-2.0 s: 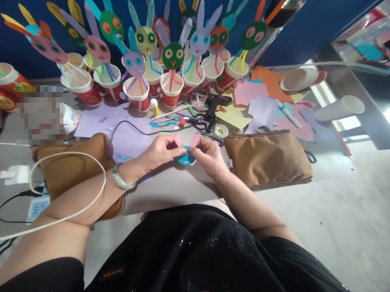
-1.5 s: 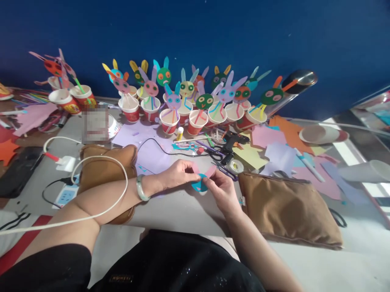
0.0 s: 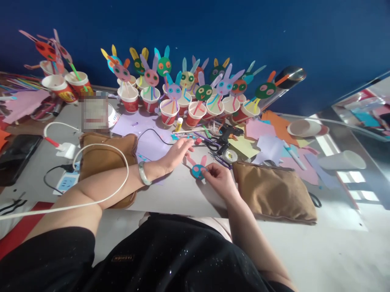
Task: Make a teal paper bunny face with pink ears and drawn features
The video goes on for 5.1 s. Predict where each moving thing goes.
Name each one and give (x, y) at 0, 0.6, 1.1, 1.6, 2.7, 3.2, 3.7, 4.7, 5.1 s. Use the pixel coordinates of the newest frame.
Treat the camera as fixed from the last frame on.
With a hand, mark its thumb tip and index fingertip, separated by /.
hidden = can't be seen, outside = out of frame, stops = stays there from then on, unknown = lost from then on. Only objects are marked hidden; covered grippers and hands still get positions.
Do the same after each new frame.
teal paper bunny face with pink ears: (197, 170) (197, 171) (202, 174) (200, 173) (200, 177) (198, 177) (202, 173) (197, 178) (198, 178)
left hand: (194, 139)/(192, 145) (196, 145)/(195, 147) (202, 178)/(200, 179) (194, 183)/(191, 181) (194, 167)/(194, 160) (199, 182)/(199, 168) (199, 192)/(200, 182) (197, 161)/(198, 154) (195, 171)/(194, 162)
right hand: (200, 169)/(204, 175) (199, 171)/(205, 174) (207, 177)/(209, 177) (206, 182)/(207, 183) (193, 195)/(199, 181) unknown

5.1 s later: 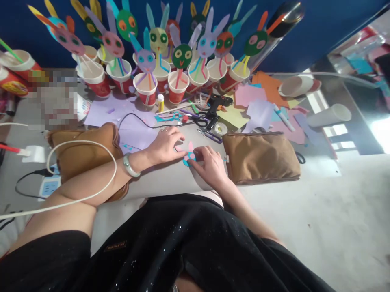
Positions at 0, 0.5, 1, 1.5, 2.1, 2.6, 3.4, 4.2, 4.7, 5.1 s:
teal paper bunny face with pink ears: (190, 158) (189, 160) (192, 156) (193, 145) (191, 147) (191, 149) (190, 153) stops
left hand: (185, 152)/(183, 142) (183, 156)/(178, 152) (184, 151)/(183, 152) (192, 144)/(186, 146) (192, 146)/(184, 149) (194, 150)/(185, 152) (185, 178)/(191, 158) (185, 172)/(189, 161) (184, 168)/(191, 159) (182, 170)/(189, 159)
right hand: (189, 158)/(193, 154) (191, 156)/(196, 159) (190, 158)/(192, 156) (193, 145)/(197, 148) (195, 144)/(195, 148) (193, 145)/(197, 152) (201, 155)/(205, 151) (204, 117)/(209, 119) (196, 152)/(195, 150) (190, 155)/(196, 142)

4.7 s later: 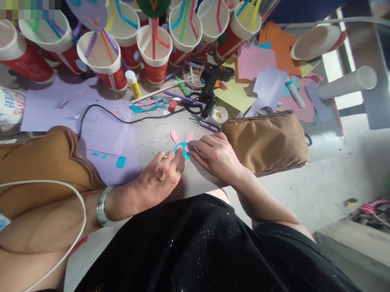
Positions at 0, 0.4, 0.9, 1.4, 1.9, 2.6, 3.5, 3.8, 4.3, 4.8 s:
plain white pen: hidden hidden hidden hidden hidden hidden hidden hidden (353, 98) (221, 179)
white marker with teal ends: (296, 94) (296, 94) (296, 94) (296, 94) (296, 94) (356, 62) (294, 93) hidden hidden hidden
left hand: (177, 170)/(184, 157) (175, 172)/(183, 158) (177, 171)/(183, 157) (180, 171)/(182, 160) (181, 172)/(184, 160) (181, 173)/(182, 160) (180, 172)/(183, 161) (181, 171)/(184, 161) (180, 170)/(181, 161) (198, 183)/(187, 187)
right hand: (190, 150)/(189, 146) (183, 155)/(189, 135) (190, 142)/(192, 133) (209, 157)/(207, 158) (291, 103)/(295, 97) (326, 84)/(322, 81) (293, 97)/(293, 91) (286, 104)/(285, 101) outside (244, 182)/(236, 172)

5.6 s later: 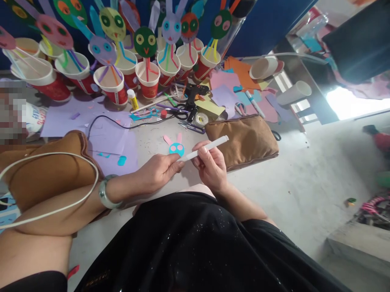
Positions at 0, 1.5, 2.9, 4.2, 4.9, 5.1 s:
plain white pen: (204, 148) (266, 100) hidden (251, 101) stops
white marker with teal ends: hidden hidden (273, 94) (247, 121) (204, 132) (205, 132)
left hand: (185, 162)/(176, 172) (180, 164)/(180, 157) (181, 164)/(183, 155) (183, 154)/(182, 164) (183, 151)/(182, 157) (183, 152)/(183, 155)
right hand: (202, 146)/(195, 151) (257, 99)/(263, 106) (291, 80)/(300, 81) (250, 111)/(241, 121) (201, 124)/(200, 134) (202, 126)/(199, 135)

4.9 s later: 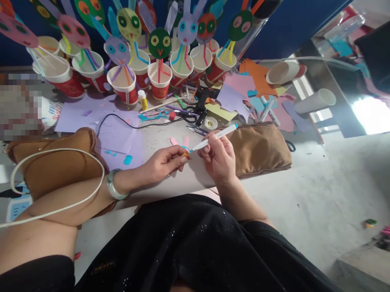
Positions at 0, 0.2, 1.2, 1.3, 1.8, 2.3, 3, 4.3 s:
white marker with teal ends: (213, 139) (215, 139) (208, 135) (209, 135) (209, 140) (213, 142) (215, 146) (216, 146)
left hand: (190, 156)/(188, 162) (189, 157)/(189, 160) (186, 150)/(186, 155) (184, 148)/(185, 156) (187, 155)/(182, 164) (187, 154)/(186, 156) (189, 161)/(186, 161) (186, 153)/(181, 162)
right hand: (211, 131)/(209, 141) (212, 133)/(208, 141) (195, 143)/(188, 141) (195, 144)/(187, 142) (193, 150)/(187, 151) (194, 149)/(190, 146) (188, 156)/(191, 150) (187, 151)/(193, 150)

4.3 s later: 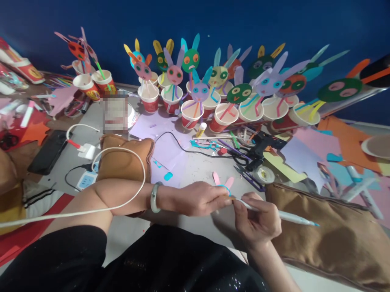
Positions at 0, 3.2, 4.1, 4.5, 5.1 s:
white marker with teal ends: (274, 213) (269, 216) (269, 214) (265, 207) (267, 212)
left hand: (233, 202)/(220, 205) (230, 214)/(212, 208) (231, 211)/(220, 205) (244, 200)/(216, 211) (229, 209)/(219, 203)
right hand: (231, 198)/(240, 200) (238, 211)/(236, 205) (233, 202)/(237, 194) (237, 205)/(237, 200) (233, 202)/(234, 204)

